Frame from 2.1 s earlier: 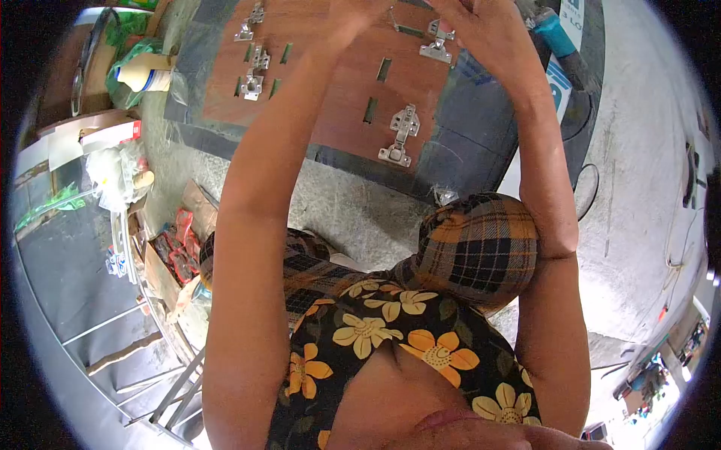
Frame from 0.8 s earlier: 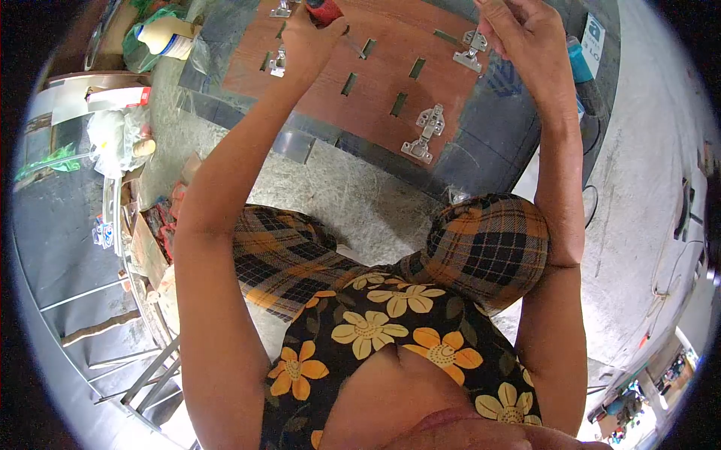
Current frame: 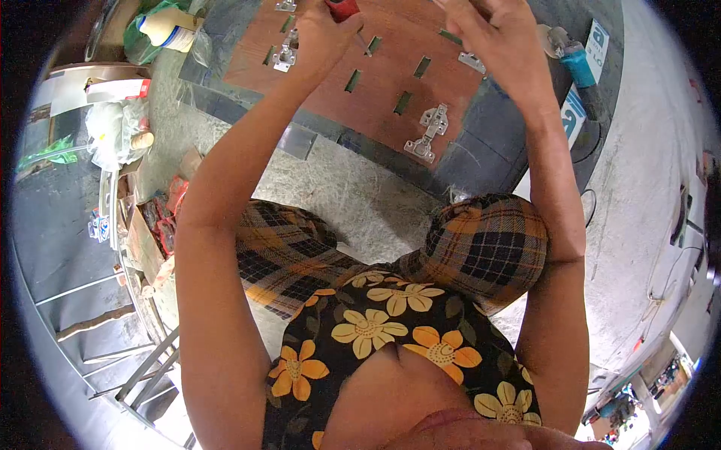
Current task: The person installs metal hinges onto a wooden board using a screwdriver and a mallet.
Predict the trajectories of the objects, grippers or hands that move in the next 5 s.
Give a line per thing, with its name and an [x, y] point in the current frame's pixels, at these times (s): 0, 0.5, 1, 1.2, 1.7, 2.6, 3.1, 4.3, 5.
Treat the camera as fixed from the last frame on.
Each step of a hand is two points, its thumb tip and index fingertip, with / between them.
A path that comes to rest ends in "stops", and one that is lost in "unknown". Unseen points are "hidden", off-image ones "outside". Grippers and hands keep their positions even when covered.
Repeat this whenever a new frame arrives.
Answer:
red-handled screwdriver: [345, 11] [347, 14] [328, 7] [336, 9] [342, 11] [343, 11] [276, 2] [459, 37] [526, 8]
rubber mallet with wooden handle: [453, 3] [401, 5] [414, 2] [415, 3] [410, 4] [382, 2] outside [517, 140] [517, 140]
left hand: [360, 15]/outside [356, 22]/[337, 20] [340, 1]/outside [346, 11]/[322, 1] [355, 13]/outside [349, 10]/[331, 2] outside [459, 56]/[448, 19] outside
right hand: outside outside outside outside outside [395, 9]/[394, 2] [540, 2]/[526, 6] [477, 73]/[474, 41] [513, 15]/[513, 10]

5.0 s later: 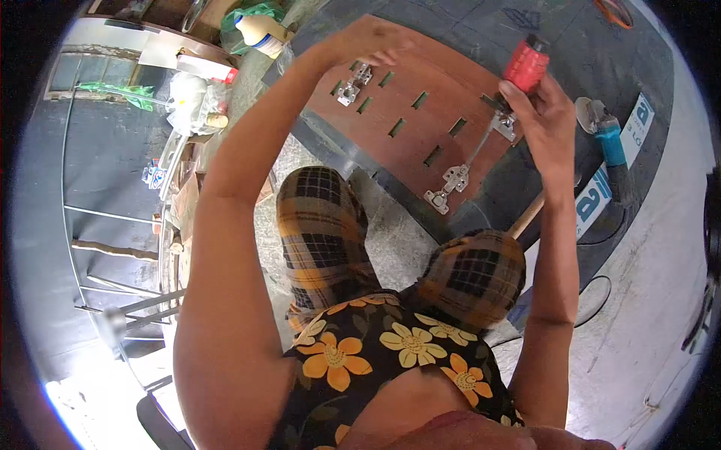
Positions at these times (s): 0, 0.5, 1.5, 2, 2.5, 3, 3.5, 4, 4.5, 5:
red-handled screwdriver: [520, 77] [474, 49] [433, 61] [423, 41] [420, 27] [325, 8] [274, 51] [278, 61] [286, 62] [287, 62]
rubber mallet with wooden handle: [532, 211] [532, 211] [532, 211] [532, 211] [532, 211] [550, 203] [587, 152] outside outside outside
metal cabinet hinge: [354, 84] [359, 84] [338, 68] [318, 63] [307, 63] stops
left hand: [409, 46]/[405, 40] [359, 84]/[350, 80] [339, 79]/[333, 72] [328, 70]/[320, 60] [419, 36]/[426, 19] [327, 5]/[329, 4] [278, 48]/[277, 47] [284, 61]/[281, 60] [294, 61]/[286, 60] [297, 60]/[283, 59]
right hand: [503, 85]/[511, 80] [454, 61]/[471, 52] [419, 73]/[435, 60] [404, 55]/[424, 47] [408, 47]/[429, 39] [537, 203]/[556, 213] [576, 156]/[574, 165] outside outside outside

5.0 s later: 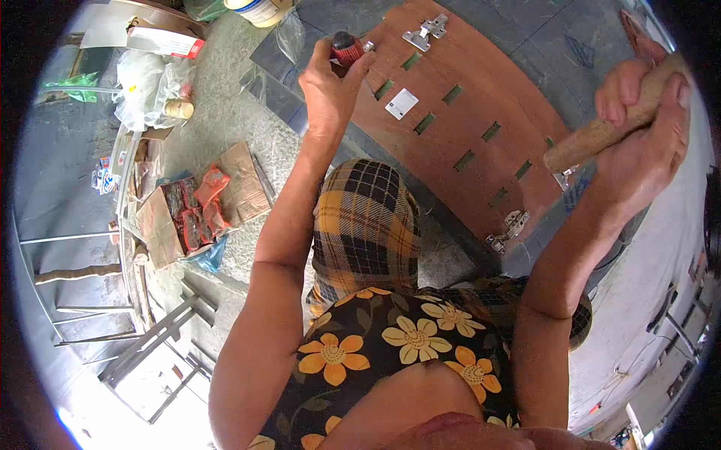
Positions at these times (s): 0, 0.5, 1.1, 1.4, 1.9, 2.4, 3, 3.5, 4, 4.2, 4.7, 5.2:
rubber mallet with wooden handle: [648, 99] [594, 53] [523, 28] [455, 22] [377, 47] [374, 48] [402, 39] [433, 24] [412, 31] [389, 54] [416, 36] [449, 29]
left hand: [372, 56]/[341, 46] [373, 54]/[342, 52] [372, 56]/[340, 37] [371, 58]/[343, 39] [368, 61]/[340, 48] [366, 64]/[341, 42] [375, 61]/[349, 53] [375, 63]/[347, 59] [378, 64]/[352, 59] [379, 68]/[354, 60] [380, 66]/[355, 58] [380, 53]/[353, 49]
right hand: [674, 78]/[632, 30] [600, 24]/[561, 16] [502, 25]/[495, 41] [452, 39]/[455, 35] [383, 62]/[385, 43] [383, 65]/[389, 58] [409, 55]/[415, 50] [442, 38]/[443, 28] [420, 51]/[423, 39] [396, 72]/[402, 62] [425, 54]/[429, 44] [452, 36]/[449, 25]

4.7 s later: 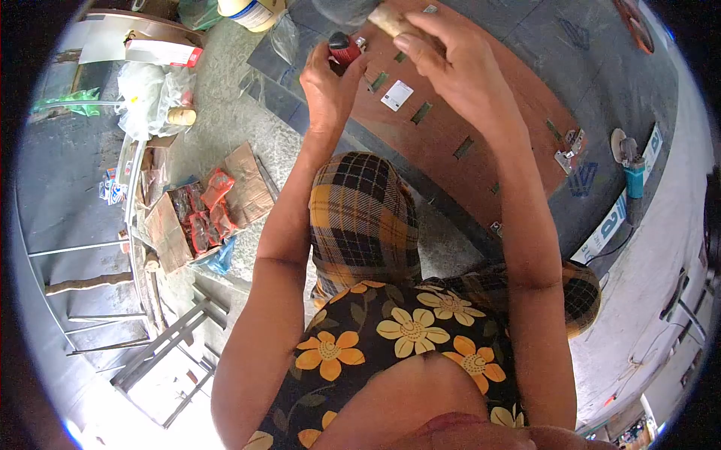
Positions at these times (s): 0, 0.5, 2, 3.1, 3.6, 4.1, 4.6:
red-handled screwdriver: [346, 52] [342, 45] [355, 44] [351, 31] [341, 11] [354, 31] [353, 35]
rubber mallet with wooden handle: [390, 21] [417, 10] [384, 17] [420, 12] [458, 16] [456, 18] [441, 18]
left hand: [367, 58]/[343, 52] [366, 45]/[340, 44] [375, 49]/[350, 41] [368, 37]/[346, 32] [355, 9]/[332, 8] [378, 33]/[351, 34] [378, 36]/[350, 36]
right hand: [400, 38]/[406, 29] [423, 17]/[422, 8] [396, 32]/[397, 17] [426, 20]/[428, 3] [444, 14]/[449, 1] [445, 16]/outside [437, 20]/[443, 0]

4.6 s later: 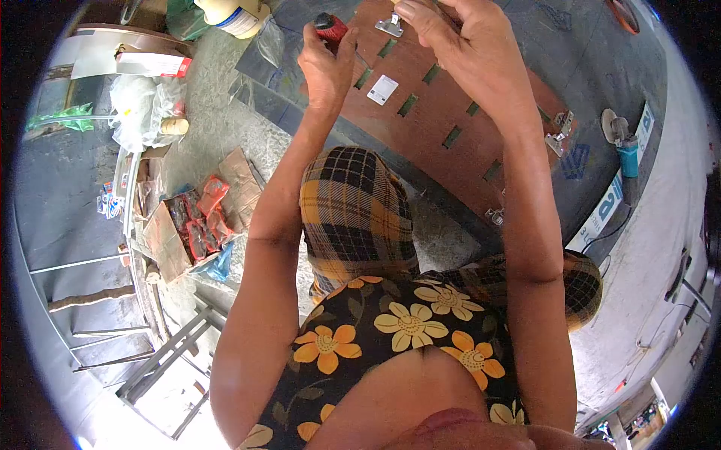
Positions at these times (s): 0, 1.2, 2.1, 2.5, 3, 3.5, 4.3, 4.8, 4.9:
red-handled screwdriver: [333, 32] [342, 37] [345, 21] [342, 32] [349, 37] [348, 21] [336, 10] [354, 4] [360, 5]
rubber mallet with wooden handle: [410, 3] [362, 19] [388, 8] [377, 10] [362, 21] [381, 7] [415, 5] [478, 6] [477, 6]
left hand: [357, 31]/[330, 33] [362, 39]/[340, 37] [360, 23]/[341, 20] [363, 35]/[337, 31] [360, 38]/[339, 39] [363, 25]/[342, 22] [355, 11]/[331, 15] [372, 6]/[342, 6] [380, 6]/[347, 6]
right hand: [405, 5]/outside [373, 32]/[377, 17] [397, 16]/outside [390, 24]/[384, 6] [374, 32]/[374, 24] [391, 15]/outside [418, 6]/outside outside outside

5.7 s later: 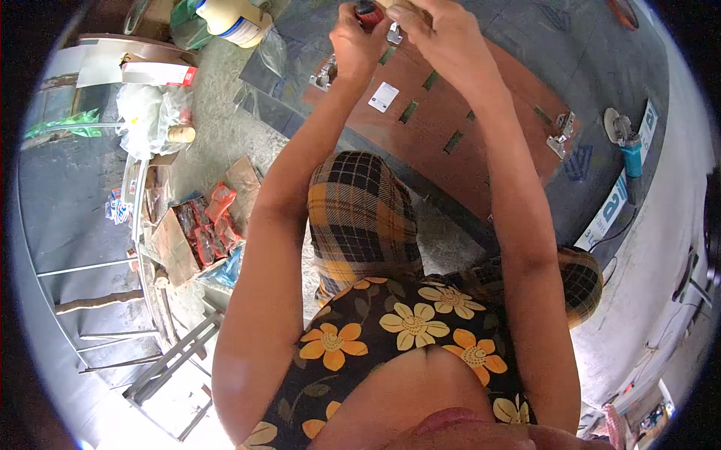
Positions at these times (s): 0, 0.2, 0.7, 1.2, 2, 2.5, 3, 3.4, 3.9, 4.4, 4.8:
red-handled screwdriver: [371, 18] [374, 19] [378, 11] [378, 18] [379, 23] [384, 20] [390, 10] [378, 17] [381, 17] [378, 8] [372, 10]
rubber mallet with wooden handle: [397, 4] [399, 4] [420, 1] [450, 4] [436, 6] [406, 9] [427, 8] [427, 9] [420, 10] [409, 10] [437, 7]
left hand: [386, 17]/[367, 10] [387, 19]/[369, 12] [393, 16]/[364, 8] [398, 23]/[370, 10] [403, 26]/[373, 20] [397, 22]/[381, 25] [399, 15]/[383, 15] [393, 18]/[374, 9] [395, 16]/[380, 11] [384, 10]/[374, 12] outside/[360, 4]
right hand: [395, 3]/outside [389, 1]/outside [423, 1]/[426, 5] outside [433, 7]/[439, 10] [406, 8]/outside [425, 4]/outside [422, 5]/outside [409, 3]/outside [412, 9]/outside [426, 1]/outside

